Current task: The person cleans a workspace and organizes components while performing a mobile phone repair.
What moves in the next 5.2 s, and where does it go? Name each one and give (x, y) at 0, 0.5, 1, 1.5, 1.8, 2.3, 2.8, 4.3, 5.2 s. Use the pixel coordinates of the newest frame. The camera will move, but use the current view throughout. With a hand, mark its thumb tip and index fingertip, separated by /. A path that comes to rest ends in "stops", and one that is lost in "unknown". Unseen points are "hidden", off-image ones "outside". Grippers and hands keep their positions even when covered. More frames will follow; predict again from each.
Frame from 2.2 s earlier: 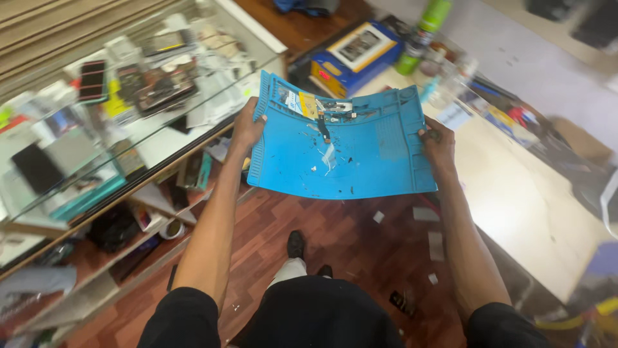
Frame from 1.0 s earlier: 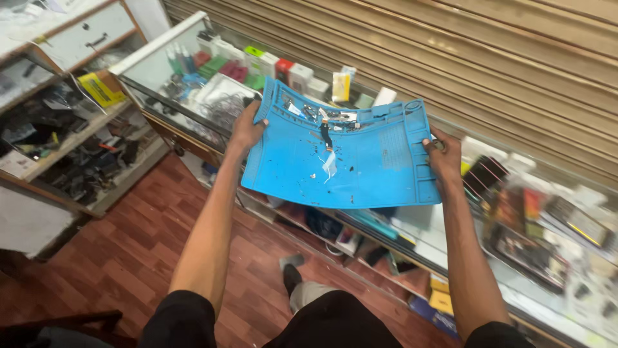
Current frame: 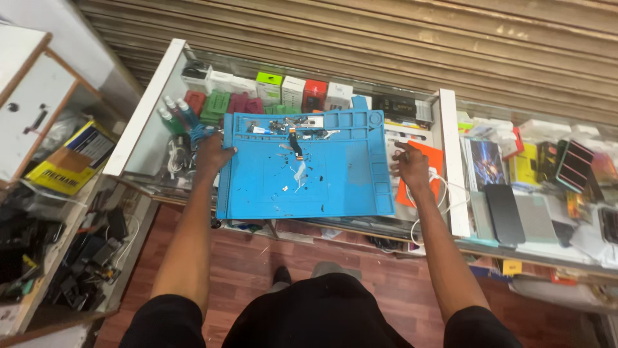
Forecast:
blue silicone repair mat: (305, 165) (302, 151) (286, 156) (310, 155) stops
green cleaning cloth: (403, 142) (382, 143) hidden hidden hidden hidden hidden hidden hidden
white plastic film scrap: (299, 172) (309, 152) (318, 132) hidden hidden hidden hidden hidden hidden
left hand: (236, 150)/(227, 140) (284, 123)/(291, 110) (322, 128)/(322, 119) (319, 111)/(322, 109) (322, 109)/(322, 109) (334, 109)/(324, 105) (317, 118)/(318, 119) (311, 120)/(307, 120) (333, 110)/(335, 97)
right hand: (398, 153)/(395, 144) (371, 140)/(375, 131) (350, 142)/(360, 134) (365, 127)/(367, 118) (356, 125)/(358, 124) (350, 116)/(352, 114) (373, 115)/(374, 120) (382, 107)/(382, 115) (363, 105)/(353, 97)

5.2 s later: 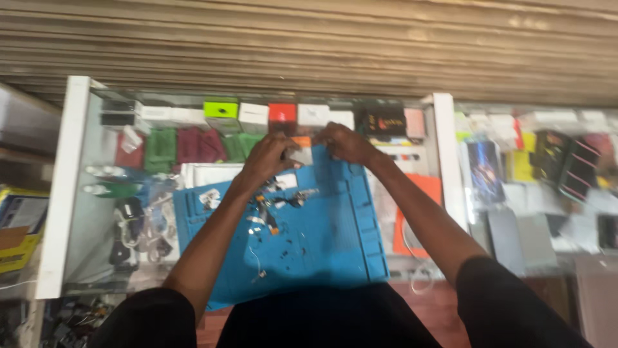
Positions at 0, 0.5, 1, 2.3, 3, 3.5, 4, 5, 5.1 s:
blue silicone repair mat: (282, 232) (266, 264) (314, 317) hidden hidden hidden hidden hidden hidden
green cleaning cloth: hidden (347, 162) (368, 162) outside outside outside outside outside outside
left hand: (297, 168)/(295, 151) (291, 143)/(296, 134) (267, 160)/(271, 150) outside outside outside outside outside outside
right hand: (332, 149)/(318, 142) (330, 148)/(316, 139) (366, 141)/(362, 123) outside outside outside outside outside outside

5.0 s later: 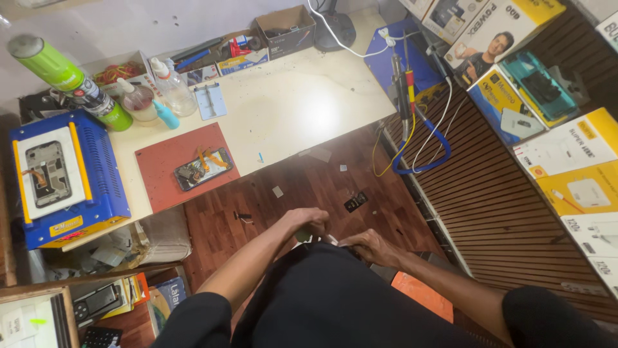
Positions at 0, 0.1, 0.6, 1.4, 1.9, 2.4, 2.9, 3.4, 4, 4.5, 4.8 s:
green cleaning cloth: (305, 234) (313, 231) (328, 213) (307, 196) (310, 196) (303, 152) (319, 146) (328, 132) (293, 103) (221, 64) (262, 55)
left hand: (315, 241)/(319, 234) (319, 239)/(323, 232) (335, 223)/(333, 216) (318, 197)/(320, 186) (317, 195)/(321, 181) (306, 150)/(300, 128) (304, 134)/(297, 129) (322, 136)/(325, 135) (262, 121)/(268, 116) (217, 84)/(218, 86) (215, 83)/(216, 80)
right hand: (352, 249)/(337, 243) (352, 247)/(338, 243) (353, 236)/(340, 231) (349, 228)/(347, 228) (343, 221)/(345, 219) (304, 149)/(305, 138) (317, 133)/(318, 137) (322, 134)/(331, 124) (295, 95)/(295, 92) (223, 73)/(218, 67) (258, 61)/(255, 51)

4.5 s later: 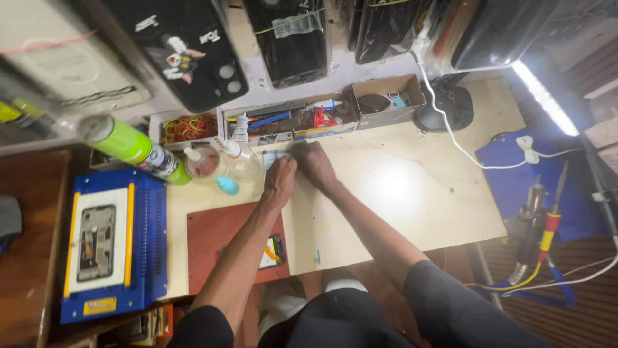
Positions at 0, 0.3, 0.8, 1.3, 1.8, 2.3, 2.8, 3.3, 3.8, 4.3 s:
green cleaning cloth: (300, 153) (347, 142) (338, 145) (334, 142) (362, 140) (423, 145) (442, 164) (444, 141) (451, 137) (479, 220)
left hand: (291, 169)/(291, 169) (288, 166)/(290, 163) (287, 166)/(288, 166) (288, 168)/(288, 164) (290, 173)/(289, 168) (292, 168)/(291, 167) (333, 167)/(331, 162) (336, 175)/(334, 163) (338, 175)/(336, 164) (340, 172)/(336, 165)
right hand: (300, 163)/(296, 156) (341, 148)/(340, 137) (339, 150)/(337, 147) (336, 152)/(331, 148) (361, 149)/(354, 140) (408, 144)/(409, 136) (434, 159)/(435, 156) (441, 141)/(440, 144) (442, 133)/(448, 130) (473, 224)/(488, 212)

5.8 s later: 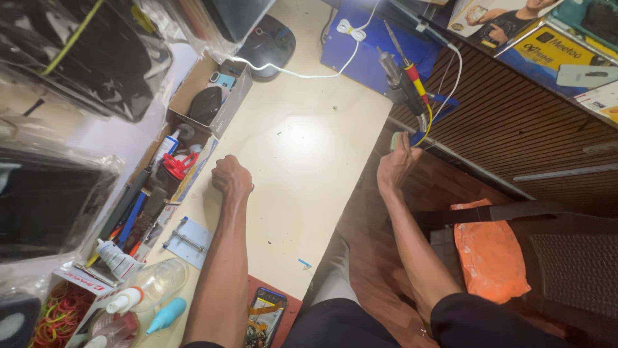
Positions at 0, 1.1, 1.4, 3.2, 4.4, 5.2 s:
green cleaning cloth: (399, 142) (255, 108) (323, 129) (326, 185) (269, 265) (361, 236)
left hand: (247, 180)/(238, 173) (237, 174)/(230, 169) (248, 177)/(232, 170) (205, 198)/(208, 212) (236, 235)/(230, 217) (254, 236)/(260, 255)
right hand: (393, 146)/(392, 131) (252, 124)/(250, 109) (313, 145)/(309, 143) (320, 196)/(316, 180) (295, 271)/(284, 268) (356, 251)/(346, 243)

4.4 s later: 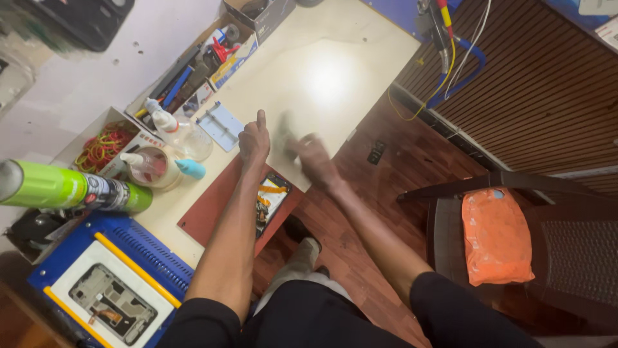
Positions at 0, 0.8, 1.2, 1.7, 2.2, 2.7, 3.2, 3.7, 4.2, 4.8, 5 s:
green cleaning cloth: (288, 138) (370, 140) (391, 136) (391, 112) (304, 83) (248, 103) (253, 86) outside outside outside outside
left hand: (259, 128)/(256, 113) (276, 122)/(278, 145) (277, 117)/(278, 135) (247, 99)/(252, 120) (247, 85)/(248, 108) (230, 70)/(231, 90) (244, 49)/(243, 68) (281, 41)/(273, 54) (332, 45)/(320, 49) (332, 58)/(307, 54) (329, 68)/(306, 65)
right hand: (309, 148)/(300, 144) (364, 154)/(356, 145) (375, 141)/(372, 130) (364, 119)/(361, 113) (324, 98)/(322, 100) (273, 95)/(269, 94) (274, 79)/(271, 77) (328, 8)/(325, 1) outside (340, 6)/outside outside

